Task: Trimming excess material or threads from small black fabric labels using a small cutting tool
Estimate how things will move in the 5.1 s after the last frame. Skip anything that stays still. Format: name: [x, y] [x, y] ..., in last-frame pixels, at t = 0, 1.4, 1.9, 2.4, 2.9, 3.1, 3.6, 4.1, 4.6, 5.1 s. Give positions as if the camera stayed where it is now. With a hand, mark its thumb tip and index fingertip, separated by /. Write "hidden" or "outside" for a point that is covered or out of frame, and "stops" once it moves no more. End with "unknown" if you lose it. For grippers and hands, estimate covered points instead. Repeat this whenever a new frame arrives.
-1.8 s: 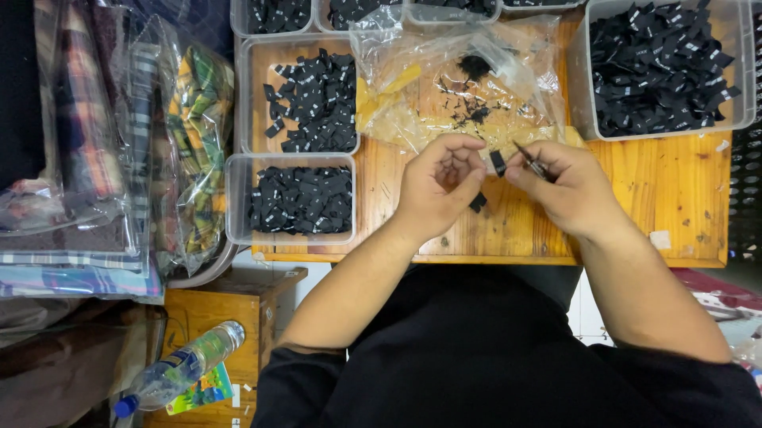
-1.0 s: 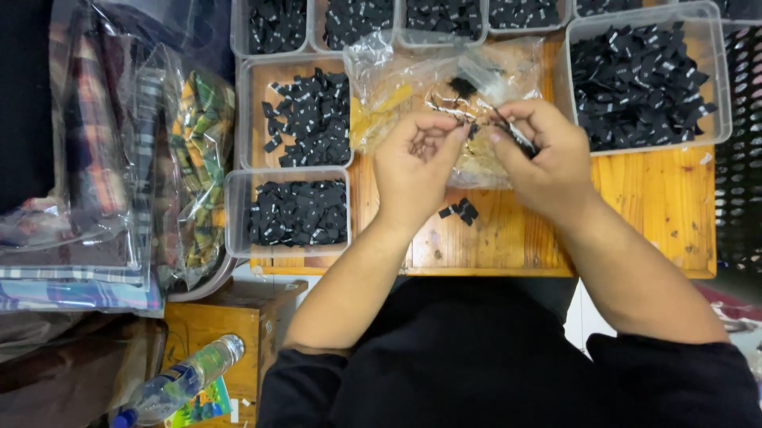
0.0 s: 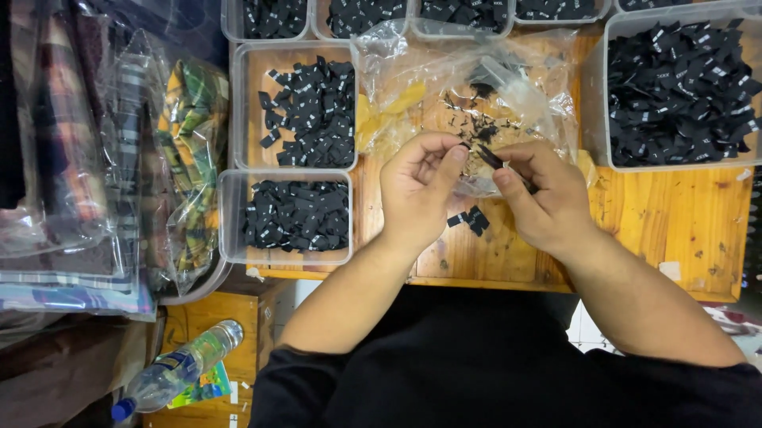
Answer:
small black fabric label: [464, 145] [472, 151] [474, 151] [473, 152] [473, 153] [474, 153] [473, 155] [474, 154] [476, 155] [480, 158]
left hand: [462, 154]/[462, 145] [472, 160]/[474, 153] [475, 161]/[476, 154] stops

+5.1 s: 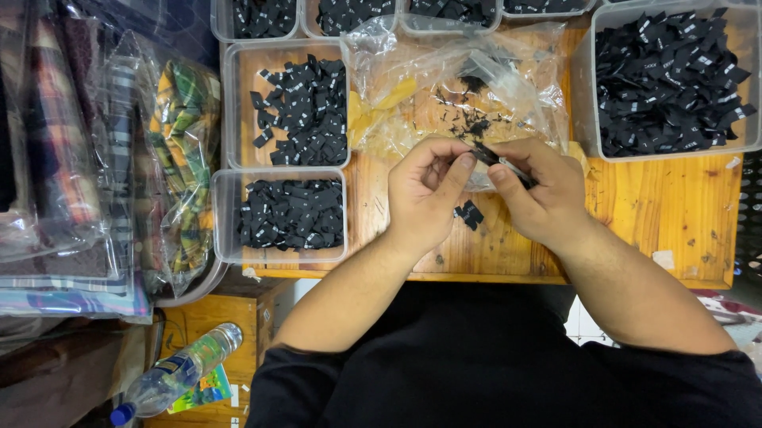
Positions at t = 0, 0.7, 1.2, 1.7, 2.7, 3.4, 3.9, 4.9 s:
left hand: [470, 157]/[469, 148] [471, 158]/[472, 151] [469, 157]/[469, 151] [466, 156]/[467, 149] [466, 154]/[468, 150] [451, 150]/[457, 148] [456, 154]/[462, 150] [462, 157]/[463, 150]
right hand: [494, 163]/[489, 149] [508, 151]/[499, 146] [498, 160]/[491, 152] [494, 164]/[489, 155] [501, 160]/[494, 151] [489, 164]/[486, 151] [486, 168]/[486, 153] [495, 162]/[490, 149]

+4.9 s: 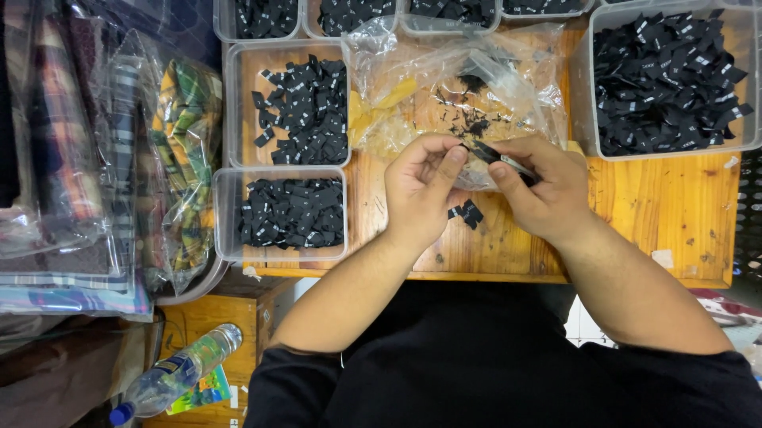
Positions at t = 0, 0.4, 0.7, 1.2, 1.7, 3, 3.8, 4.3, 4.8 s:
small black fabric label: [463, 145] [466, 150] [468, 151] [470, 154] [471, 155] [467, 164] stops
left hand: [462, 154]/[463, 148] [462, 153]/[464, 146] [468, 155]/[467, 148] [476, 158]/[475, 150] [479, 156]/[477, 150] [484, 161]/[483, 157] stops

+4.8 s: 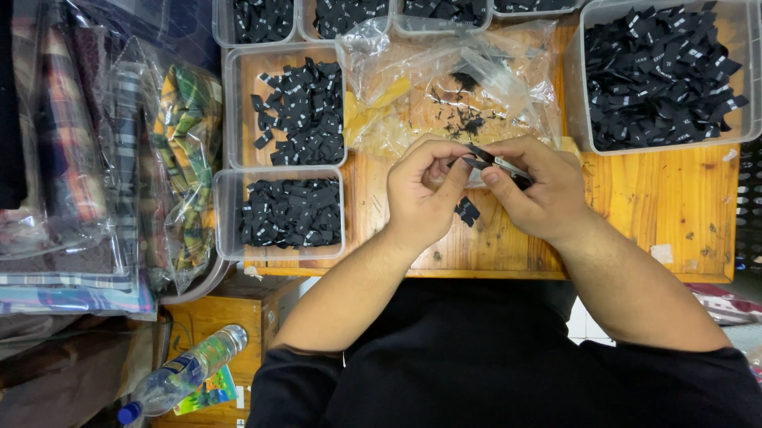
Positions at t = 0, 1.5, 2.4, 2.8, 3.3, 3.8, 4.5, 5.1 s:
black thread snips: [497, 163] [495, 168] [495, 168] [494, 169] [495, 169] [496, 169] [513, 165] [514, 162]
left hand: [474, 156]/[472, 150] [473, 157]/[472, 155] [473, 157]/[472, 155] [472, 157]/[472, 155] [472, 157]/[471, 155] [472, 157]/[472, 155] [491, 162]/[486, 150] [484, 161]/[479, 147]

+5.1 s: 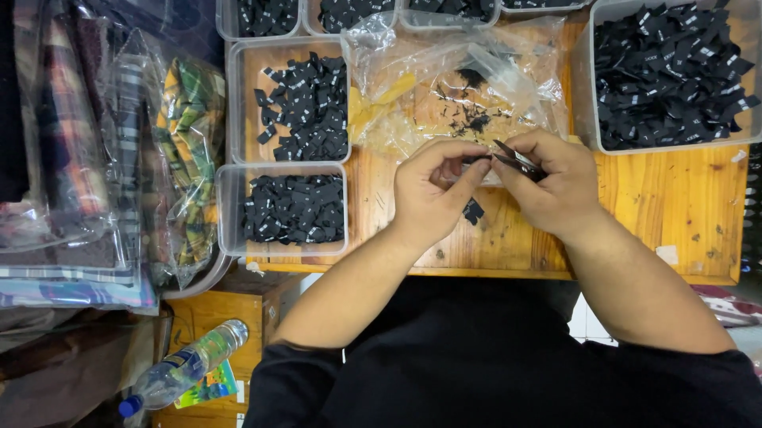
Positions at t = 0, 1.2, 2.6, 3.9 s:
black thread snips: [520, 162] [529, 162] [520, 158] [497, 164]
left hand: [491, 160]/[486, 146] [482, 160]/[476, 134] [493, 165]/[491, 148] [461, 157]/[463, 151]

